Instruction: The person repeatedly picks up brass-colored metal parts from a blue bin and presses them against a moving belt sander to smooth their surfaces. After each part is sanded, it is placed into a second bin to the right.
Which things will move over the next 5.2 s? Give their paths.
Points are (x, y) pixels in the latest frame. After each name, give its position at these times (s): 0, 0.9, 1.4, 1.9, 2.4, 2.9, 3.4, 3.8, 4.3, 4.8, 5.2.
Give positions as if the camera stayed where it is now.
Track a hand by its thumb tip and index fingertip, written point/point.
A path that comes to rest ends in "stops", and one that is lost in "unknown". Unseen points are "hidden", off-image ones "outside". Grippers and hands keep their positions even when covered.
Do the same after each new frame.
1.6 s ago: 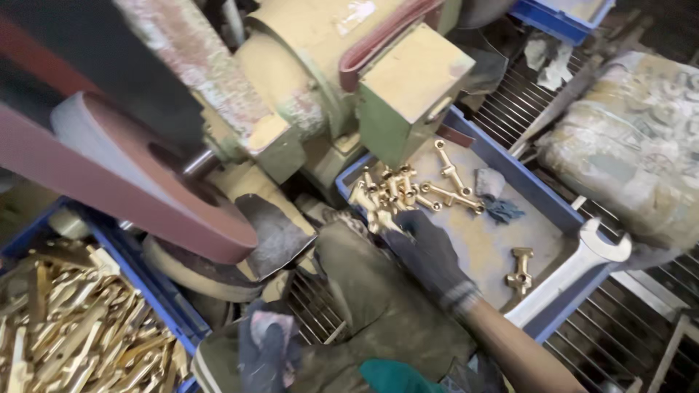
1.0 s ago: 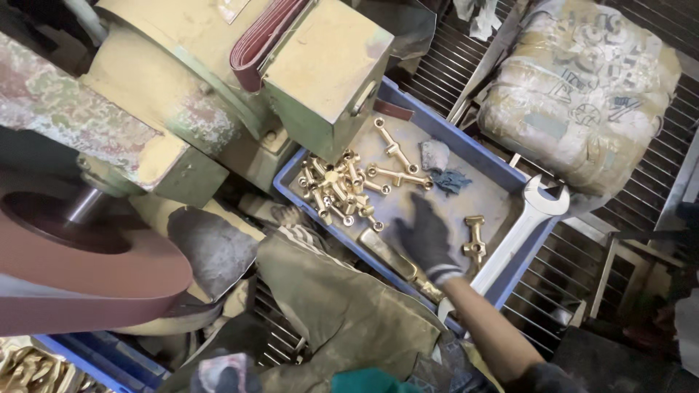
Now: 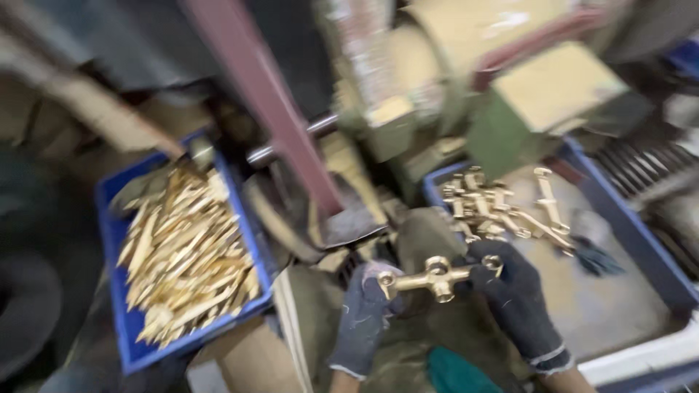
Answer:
brass cross-shaped faucet body: (439, 278) (348, 215) (347, 219) (350, 214) (353, 217) (346, 209) (347, 223) (339, 274) (318, 231) stops
small pink-white cloth pad: (380, 277) (310, 229) (304, 230) (324, 240) (329, 243) (305, 220) (308, 243) (307, 290) (290, 242) (298, 268) (292, 244)
left hand: (363, 285)/(371, 275) (310, 225)/(319, 225) (304, 229)/(310, 224) (310, 224)/(318, 227) (322, 232)/(323, 229) (302, 218)/(310, 217) (312, 245)/(315, 242) (320, 293)/(306, 273) (298, 241)/(295, 236) (300, 247)/(301, 249) (300, 241)/(294, 236)
right hand: (478, 271)/(477, 251) (365, 211)/(371, 204) (367, 220)/(373, 202) (363, 203)/(368, 207) (368, 205)/(369, 209) (364, 208)/(371, 194) (370, 215)/(370, 217) (370, 264)/(369, 237) (344, 226)/(350, 216) (339, 230)/(340, 229) (345, 226)/(350, 212)

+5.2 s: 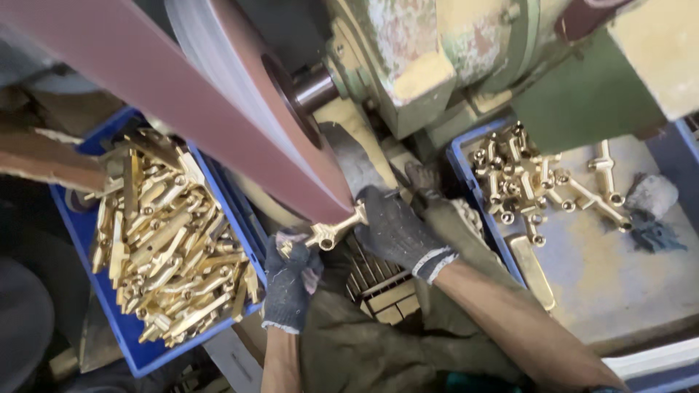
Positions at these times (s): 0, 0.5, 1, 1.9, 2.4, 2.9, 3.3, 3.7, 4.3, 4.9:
brass cross-shaped faucet body: (323, 235) (330, 236) (357, 258) (376, 227) (375, 209) (371, 208) (365, 203) (366, 202) (349, 243) (336, 232)
small pink-white cloth pad: (295, 247) (297, 243) (328, 300) (322, 237) (347, 245) (339, 239) (306, 220) (336, 234) (308, 266) (310, 240)
left hand: (304, 244)/(296, 234) (302, 239)/(300, 232) (305, 271)/(319, 268) (326, 243)/(334, 234) (325, 227)/(328, 220) (322, 226)/(327, 217) (307, 217)/(315, 211) (317, 217)/(328, 215) (326, 272)/(310, 253) (301, 226)/(307, 225)
right hand: (361, 223)/(365, 202) (365, 226)/(370, 207) (391, 253)/(387, 220) (409, 226)/(411, 199) (392, 189)/(394, 189) (388, 191)/(395, 189) (390, 195)/(392, 170) (381, 182)/(387, 192) (385, 230)/(388, 204) (365, 219)/(368, 202)

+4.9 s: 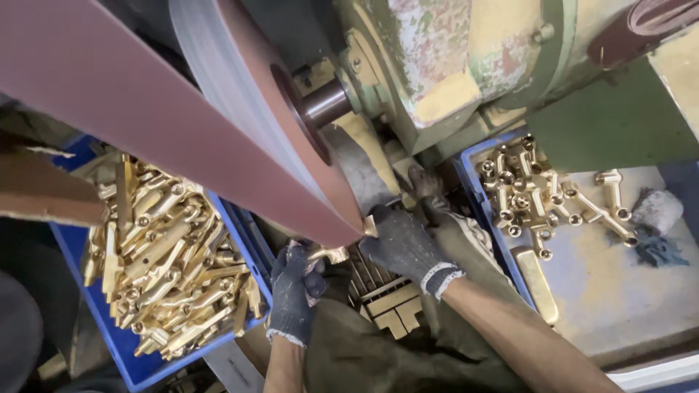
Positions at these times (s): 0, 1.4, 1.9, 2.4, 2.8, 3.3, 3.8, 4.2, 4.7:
brass cross-shaped faucet body: (336, 252) (343, 246) outside (399, 295) (369, 220) (375, 226) (370, 219) (376, 222) (367, 310)
small pink-white cloth pad: (309, 260) (316, 273) (347, 365) (334, 315) (322, 243) (348, 255) (313, 242) (338, 251) (319, 340)
left hand: (300, 245)/(306, 244) (307, 243)/(319, 245) (348, 376)/(341, 353) (335, 325)/(329, 294) (312, 236)/(328, 231) (331, 241)/(337, 237) (308, 240)/(314, 222) (323, 240)/(337, 234) (339, 332)/(322, 317)
right hand: (366, 240)/(370, 221) (371, 236)/(380, 231) (424, 374)/(405, 373) (435, 285)/(430, 259) (392, 207)/(395, 196) (392, 210)/(397, 217) (392, 209)/(395, 192) (396, 204)/(395, 207) (405, 293)/(403, 261)

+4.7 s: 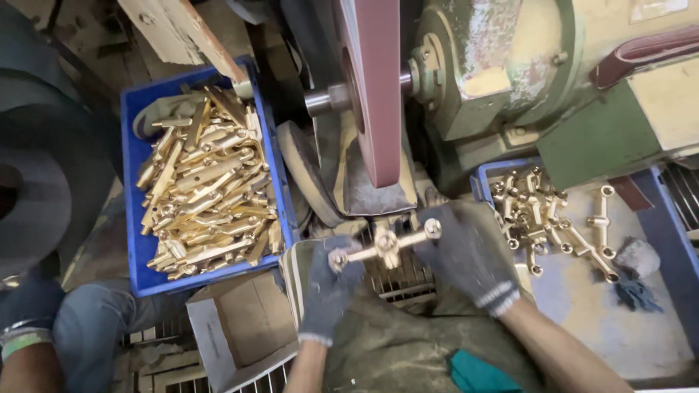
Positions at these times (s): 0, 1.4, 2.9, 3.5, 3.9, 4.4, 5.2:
brass cross-shaped faucet body: (387, 246) (368, 197) (427, 232) (407, 189) (406, 200) (404, 191) (378, 203)
small pink-white cloth pad: (340, 260) (337, 202) (365, 229) (377, 209) (371, 218) (362, 196) (340, 209)
left hand: (359, 258)/(348, 241) (348, 203)/(341, 193) (364, 227)/(365, 216) (366, 192)/(370, 191) (363, 201)/(370, 200) (357, 188)/(364, 186) (352, 213)/(346, 199)
right hand: (421, 240)/(426, 214) (403, 196)/(413, 180) (459, 230)/(456, 217) (424, 177)/(426, 189) (425, 189)/(428, 193) (424, 185)/(428, 178) (411, 206)/(422, 182)

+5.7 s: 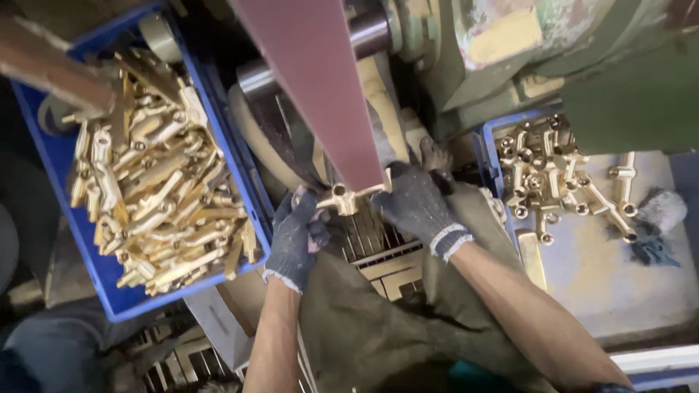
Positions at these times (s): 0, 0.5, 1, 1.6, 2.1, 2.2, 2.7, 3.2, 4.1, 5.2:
brass cross-shaped faucet body: (344, 199) (343, 198) (343, 203) (340, 204) (348, 198) (349, 201) (353, 194) (510, 329) (592, 222) (592, 222)
small pink-white cloth pad: (307, 210) (315, 224) (302, 216) (312, 228) (306, 209) (306, 208) (319, 217) (393, 295) (387, 289) (418, 361)
left hand: (310, 194)/(311, 191) (313, 192)/(315, 198) (316, 216)/(302, 201) (312, 196)/(318, 199) (321, 214)/(308, 195) (321, 211)/(311, 195) (307, 186)/(322, 197) (392, 294)/(388, 259) (397, 281)/(390, 257) (372, 348)/(398, 319)
right hand: (377, 191)/(382, 181) (372, 194)/(380, 194) (382, 195)/(396, 168) (374, 199)/(389, 200) (388, 186)/(400, 158) (388, 188)/(401, 164) (381, 188)/(397, 185) (576, 358)/(537, 333) outside outside/(505, 332)

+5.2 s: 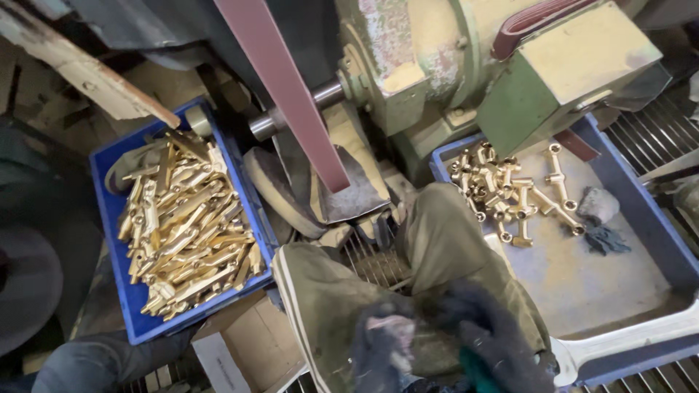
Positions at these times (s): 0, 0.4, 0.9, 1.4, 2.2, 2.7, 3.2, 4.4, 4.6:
small pink-white cloth pad: (392, 336) (336, 348) (336, 344) (333, 340) (334, 336) (333, 333) (337, 337) (334, 331) (338, 330)
left hand: (350, 323)/(374, 301) (319, 349)/(324, 324) (318, 334)/(326, 314) (314, 335)/(325, 313) (314, 332)/(325, 310) (314, 329)/(324, 306) (317, 330)/(329, 310) (316, 321)/(324, 318) (317, 323)/(327, 299)
right hand: (464, 329)/(454, 289) (440, 309)/(433, 282) (430, 308)/(424, 284) (426, 306)/(419, 282) (423, 304)/(417, 280) (415, 320)/(411, 289) (414, 319)/(409, 289) (408, 301)/(402, 278) (408, 301)/(402, 278)

